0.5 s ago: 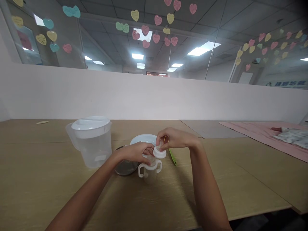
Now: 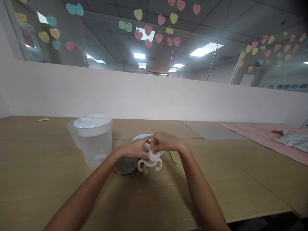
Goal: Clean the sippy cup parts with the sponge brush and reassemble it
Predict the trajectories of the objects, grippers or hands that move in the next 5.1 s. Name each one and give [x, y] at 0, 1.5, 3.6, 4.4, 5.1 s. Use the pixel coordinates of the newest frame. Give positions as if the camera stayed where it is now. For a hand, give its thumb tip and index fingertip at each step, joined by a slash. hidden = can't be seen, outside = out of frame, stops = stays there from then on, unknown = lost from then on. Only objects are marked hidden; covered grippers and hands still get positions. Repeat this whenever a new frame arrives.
clear dome cap: hidden hidden [127, 150] [154, 150] [153, 149]
left hand: [151, 163]/[157, 144] [148, 172]/[152, 161] [128, 153]/[131, 148] [154, 158]/[159, 141] [154, 161]/[158, 142]
right hand: [155, 152]/[152, 152] [155, 151]/[147, 155] [165, 139]/[155, 138] [162, 157]/[156, 148] [159, 160]/[157, 151]

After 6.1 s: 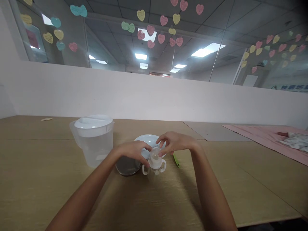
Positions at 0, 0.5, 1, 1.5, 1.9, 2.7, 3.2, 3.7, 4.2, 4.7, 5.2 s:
white screw collar ring: [155, 162] [155, 162] [155, 162] [155, 162] [155, 162] [155, 163] [156, 152] [160, 128] [171, 121] [160, 133] [147, 134]
clear nipple with weighted straw: [153, 146] [153, 146] [153, 146] [153, 146] [153, 146] [153, 146] [153, 146] [153, 146] [154, 140] hidden hidden
clear dome cap: [155, 155] [154, 153] [155, 151] [157, 148] [160, 150] hidden hidden hidden hidden hidden hidden
small silicone nipple: [156, 156] [156, 156] [156, 156] [156, 156] [156, 156] [156, 150] [157, 146] [162, 123] [174, 119] [162, 129] [152, 130]
left hand: [149, 168]/[153, 155] [152, 172]/[148, 163] [151, 173]/[147, 163] [151, 174]/[148, 165] [151, 175]/[150, 164] [150, 173]/[147, 163] [151, 174]/[150, 163] [156, 135]/[158, 135] [152, 137]/[153, 137] [157, 146]/[154, 132] [156, 138]/[151, 124]
right hand: [160, 157]/[156, 146] [152, 158]/[151, 152] [154, 156]/[152, 148] [158, 153]/[155, 145] [152, 145]/[158, 151] [151, 163]/[151, 152] [161, 145]/[154, 146] [166, 121]/[164, 120] [175, 118]/[172, 118] [162, 126]/[162, 128] [150, 134]/[151, 132]

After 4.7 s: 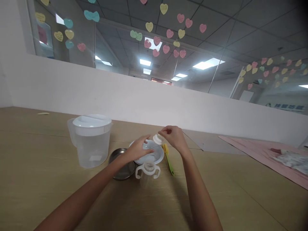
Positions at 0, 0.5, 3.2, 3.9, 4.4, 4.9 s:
white screw collar ring: [157, 139] [145, 138] [140, 154] stops
small silicone nipple: [160, 135] [150, 135] [149, 158] stops
clear pitcher with white lid: [92, 141] [92, 141] hidden [118, 130] [118, 127] [117, 125]
left hand: [154, 152]/[152, 137] [154, 143]/[150, 129] unknown
right hand: [160, 132]/[161, 134] [147, 139]/[149, 137] [179, 161]/[176, 161] stops

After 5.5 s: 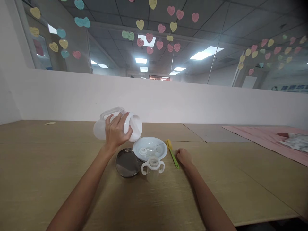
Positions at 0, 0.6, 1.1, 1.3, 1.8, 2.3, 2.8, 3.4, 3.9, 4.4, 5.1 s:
clear nipple with weighted straw: [153, 148] [153, 148] [153, 148] [153, 148] [153, 148] [153, 148] [153, 148] [153, 146] [149, 134] [148, 134] [140, 130]
clear pitcher with white lid: [118, 127] [128, 137] [129, 135] [129, 134] [106, 134] [104, 140] stops
yellow sponge brush with green handle: [172, 153] [172, 153] [172, 153] [172, 153] [172, 153] [172, 153] [172, 153] [172, 148] [165, 135] [163, 136] [163, 142]
left hand: [129, 127]/[129, 114] [138, 130]/[139, 119] [141, 133]/[144, 120] [139, 131]/[142, 118] [98, 117]/[90, 111] [92, 120]/[95, 120] [139, 129]/[142, 130] [151, 150]/[151, 152] [147, 137]/[150, 135] [148, 133]/[149, 136] [138, 128]/[139, 128]
right hand: [180, 155]/[178, 154] [180, 154]/[178, 154] [180, 154]/[177, 154] [180, 154]/[177, 154] [180, 155]/[177, 155] [180, 154]/[178, 154] [172, 154]/[173, 156] [174, 152]/[175, 154] [170, 142]/[169, 140] [168, 143]/[167, 142] [169, 147]/[168, 148]

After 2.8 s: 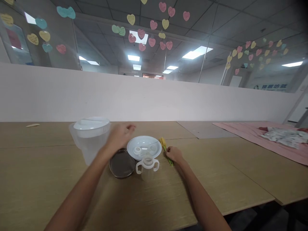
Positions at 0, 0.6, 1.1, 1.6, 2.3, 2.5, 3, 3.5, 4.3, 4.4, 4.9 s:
clear nipple with weighted straw: [148, 148] [148, 145] [143, 134] [142, 134] [133, 129] [134, 129] [133, 130] [137, 130] [144, 136] [143, 137] [131, 133]
yellow sponge brush with green handle: [167, 151] [166, 146] [159, 134] [157, 135] [157, 141] [154, 145] [153, 145] [155, 143] [161, 134] [161, 134] [157, 139]
left hand: [133, 128]/[136, 129] [145, 150]/[146, 152] [141, 137]/[145, 134] [142, 133]/[144, 135] [132, 127]/[133, 128] [132, 127]/[132, 127] [132, 128]/[133, 127] [134, 129]/[135, 128] [146, 135]/[147, 135] [145, 135]/[148, 136] [132, 135]/[132, 131]
right hand: [166, 152]/[167, 154] [169, 150]/[169, 152] [164, 141]/[164, 139] [162, 142]/[161, 140] [164, 146]/[163, 147] [161, 149]/[160, 150] [162, 149]/[160, 149] [163, 148]/[161, 149] [167, 142]/[165, 141] [166, 142]/[165, 141] [165, 145]/[163, 145]

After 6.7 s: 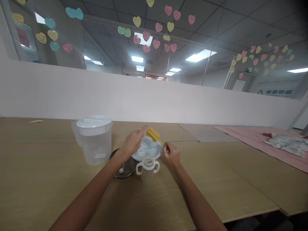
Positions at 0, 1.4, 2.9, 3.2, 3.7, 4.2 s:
clear dome cap: [144, 136] [147, 139] hidden [119, 154] hidden hidden
small silicone nipple: hidden hidden hidden [147, 153] [144, 137] [144, 139]
left hand: [141, 140]/[147, 127] [147, 138]/[145, 122] unknown

